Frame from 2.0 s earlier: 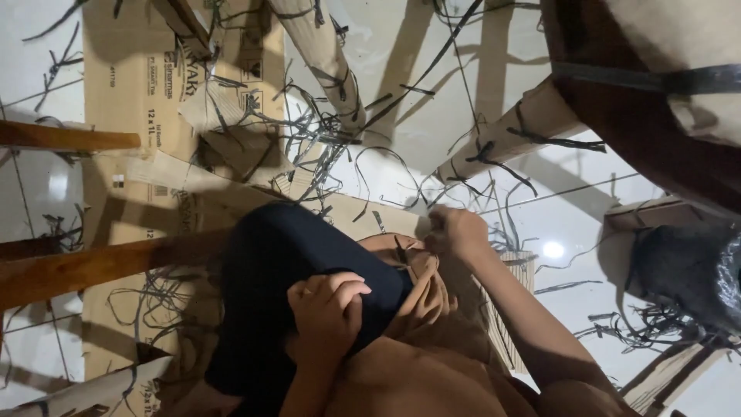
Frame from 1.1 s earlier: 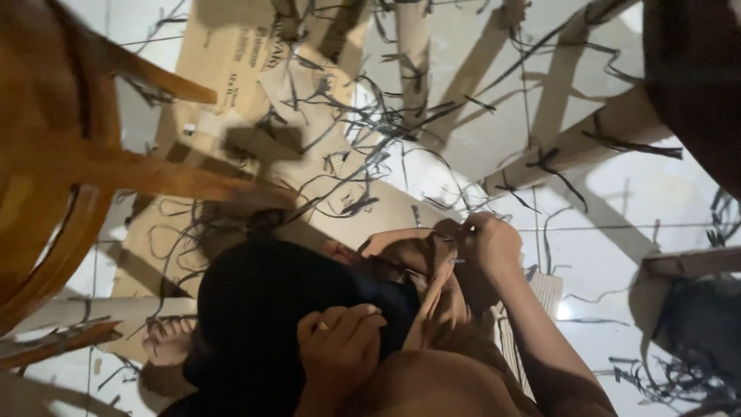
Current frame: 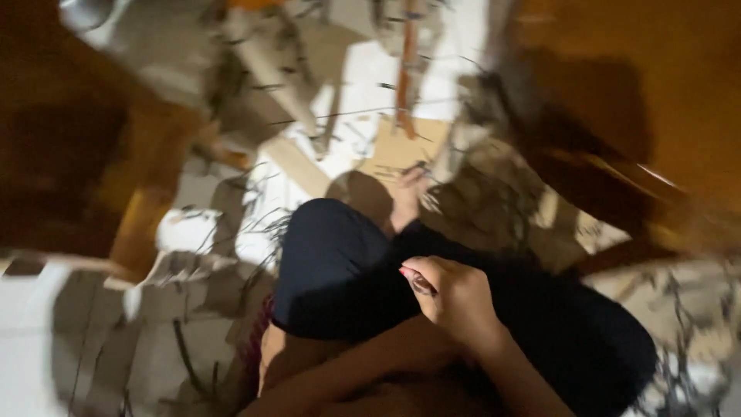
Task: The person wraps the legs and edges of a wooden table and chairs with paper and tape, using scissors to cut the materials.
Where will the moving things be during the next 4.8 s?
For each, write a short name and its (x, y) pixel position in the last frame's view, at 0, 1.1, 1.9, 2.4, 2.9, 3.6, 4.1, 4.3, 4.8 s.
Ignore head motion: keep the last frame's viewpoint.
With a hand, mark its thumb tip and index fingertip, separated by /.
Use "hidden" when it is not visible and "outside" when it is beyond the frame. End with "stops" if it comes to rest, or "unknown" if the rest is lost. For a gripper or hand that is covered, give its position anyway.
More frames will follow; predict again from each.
small metal scissors: (423, 284) (285, 318) hidden hidden (244, 372) (252, 325) (325, 262) (334, 270) hidden
left hand: (420, 298)/(416, 299) (324, 366)/(331, 346) outside outside (263, 410)/(275, 406) (275, 349)/(282, 349) (333, 295)/(333, 285) (332, 296)/(331, 295) (382, 298)/(395, 305)
right hand: (412, 272)/(409, 270) (278, 321)/(275, 318) (246, 410)/(253, 397) (251, 387)/(253, 378) (244, 370)/(232, 379) (242, 327)/(235, 332) (317, 262)/(305, 258) (325, 268)/(323, 266) (475, 266)/(471, 260)

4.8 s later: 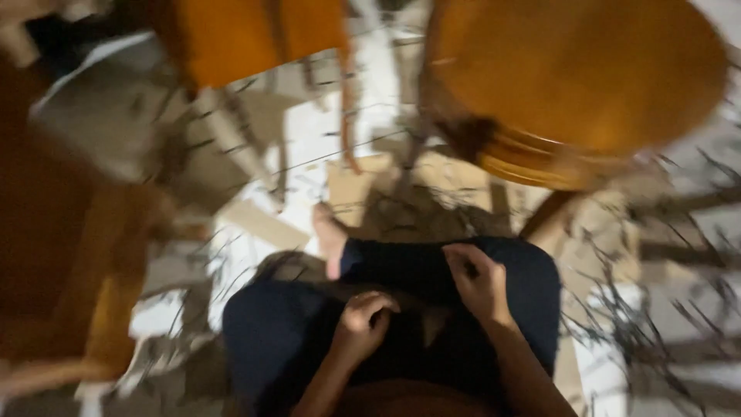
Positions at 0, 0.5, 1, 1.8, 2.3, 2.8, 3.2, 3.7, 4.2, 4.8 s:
round wooden pedestal table: (64, 255) (64, 255) (64, 255) (64, 255) (64, 255) outside outside outside outside outside
small metal scissors: hidden hidden hidden (218, 286) (164, 245) (65, 169) (33, 174) outside outside outside
left hand: (382, 310)/(396, 312) (435, 350)/(456, 355) (334, 307)/(346, 307) (89, 372)/(28, 401) outside outside outside outside unknown
right hand: (449, 258)/(444, 254) (457, 283)/(450, 270) (389, 286)/(379, 281) (202, 294)/(191, 294) (14, 204)/(33, 218) (21, 181)/(70, 204) outside/(41, 217) outside outside outside

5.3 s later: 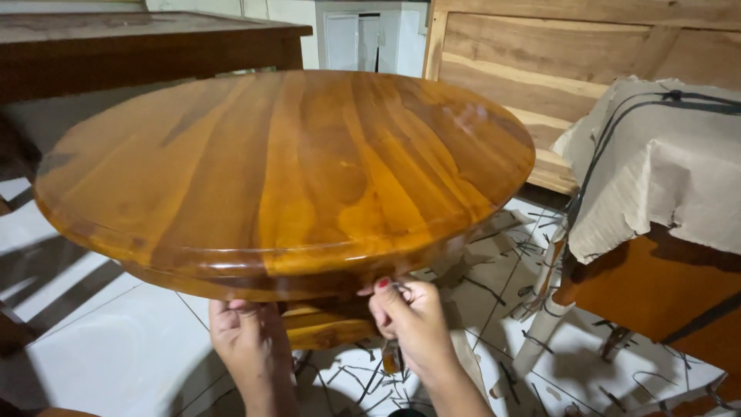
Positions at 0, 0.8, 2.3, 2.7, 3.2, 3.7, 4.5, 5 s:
round wooden pedestal table: (287, 174) (294, 189) (284, 199) (252, 195) (320, 220) stops
small metal scissors: (401, 291) (410, 367) (349, 367) (324, 404) hidden hidden hidden hidden
long flat cardboard strip: (465, 359) (465, 359) (465, 359) (465, 359) (465, 359) (465, 359) (465, 359) (459, 339)
left hand: (239, 289)/(245, 280) (349, 352)/(351, 356) (297, 361)/(284, 355) (264, 343)/(261, 341) (381, 397)/(380, 391) (419, 407)/(426, 395) (411, 351)/(416, 333) (417, 339)/(407, 320)
right hand: (379, 281)/(383, 318) (400, 360)/(395, 358) (342, 361)/(345, 352) (324, 402)/(313, 366) (435, 398)/(439, 389) outside (463, 401)/(466, 406) (461, 372)/(470, 395)

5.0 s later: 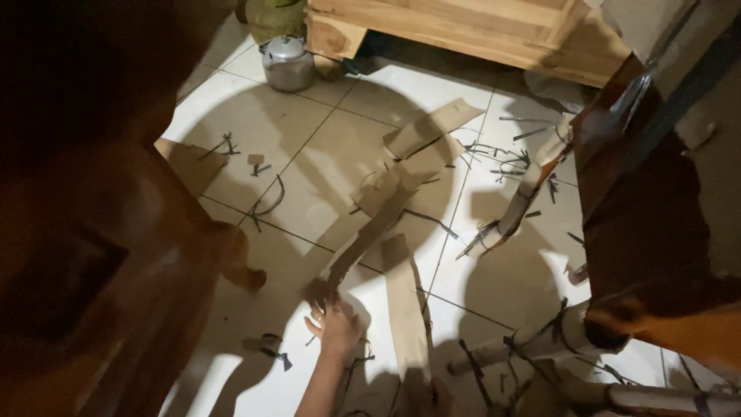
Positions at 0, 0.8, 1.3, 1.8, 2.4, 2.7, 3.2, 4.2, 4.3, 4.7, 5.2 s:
folded torn cardboard strip: (361, 246) (440, 405) outside outside outside outside outside outside outside hidden hidden
long flat cardboard strip: (406, 313) (409, 380) outside outside outside outside outside outside outside outside outside
left hand: (352, 319)/(336, 293) outside outside outside outside outside outside outside outside outside outside
right hand: (413, 374)/(428, 404) outside outside outside outside outside outside outside outside outside outside

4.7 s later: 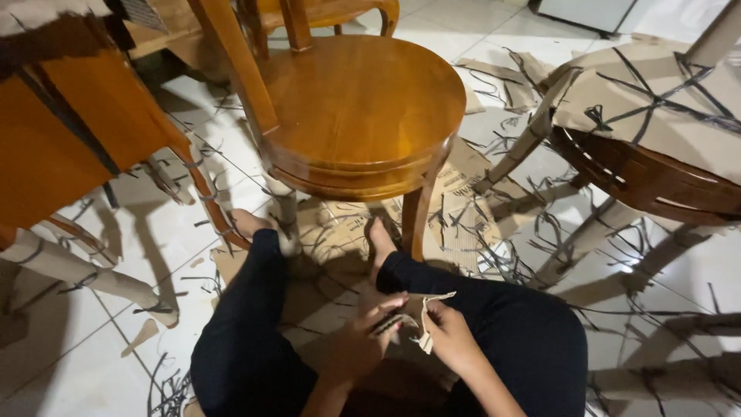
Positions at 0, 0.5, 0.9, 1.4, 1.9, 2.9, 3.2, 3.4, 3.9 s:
folded torn cardboard strip: (391, 323) (374, 327) (378, 342) (361, 322) (419, 292) (415, 236) (430, 243) (443, 227) (440, 246)
long flat cardboard strip: (431, 319) (405, 306) (408, 312) (405, 289) (460, 238) (455, 256) (439, 286) hidden hidden
left hand: (396, 325)/(402, 304) (387, 325)/(387, 293) (384, 345)/(387, 310) (382, 320)/(384, 313) (429, 313)/(435, 316) (424, 244)/(413, 236) (437, 245)/(434, 222) (450, 230)/(455, 203) (460, 263)/(448, 211)
right hand: (417, 310)/(411, 321) (399, 302)/(408, 319) (408, 305)/(395, 302) (415, 305)/(414, 299) (475, 237)/(483, 244) (469, 261)/(463, 255) (433, 289)/(432, 263) (441, 275)/(440, 256) (438, 275)/(444, 273)

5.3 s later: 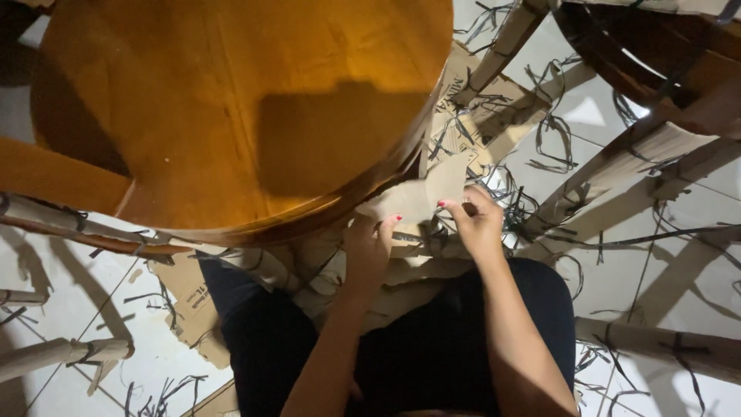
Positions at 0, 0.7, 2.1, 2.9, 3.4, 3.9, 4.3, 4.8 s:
small metal scissors: (469, 210) (473, 178) (472, 214) hidden hidden (504, 186) (536, 211) (515, 198)
folded torn cardboard strip: (417, 197) (424, 206) (371, 234) (381, 241) (426, 222) (429, 218) (489, 213) (451, 179)
left hand: (393, 213)/(390, 214) (417, 213)/(405, 218) (327, 263)/(322, 254) (340, 287)/(335, 282) (420, 242)/(404, 225) (434, 223)/(422, 210) (450, 225)/(447, 215) (425, 212)/(424, 181)
right hand: (438, 201)/(449, 200) (466, 195)/(460, 154) (451, 223)/(458, 215) (459, 190)/(459, 186) (433, 232)/(435, 210) (479, 207)/(482, 175) (500, 217)/(516, 200) (478, 191)/(518, 188)

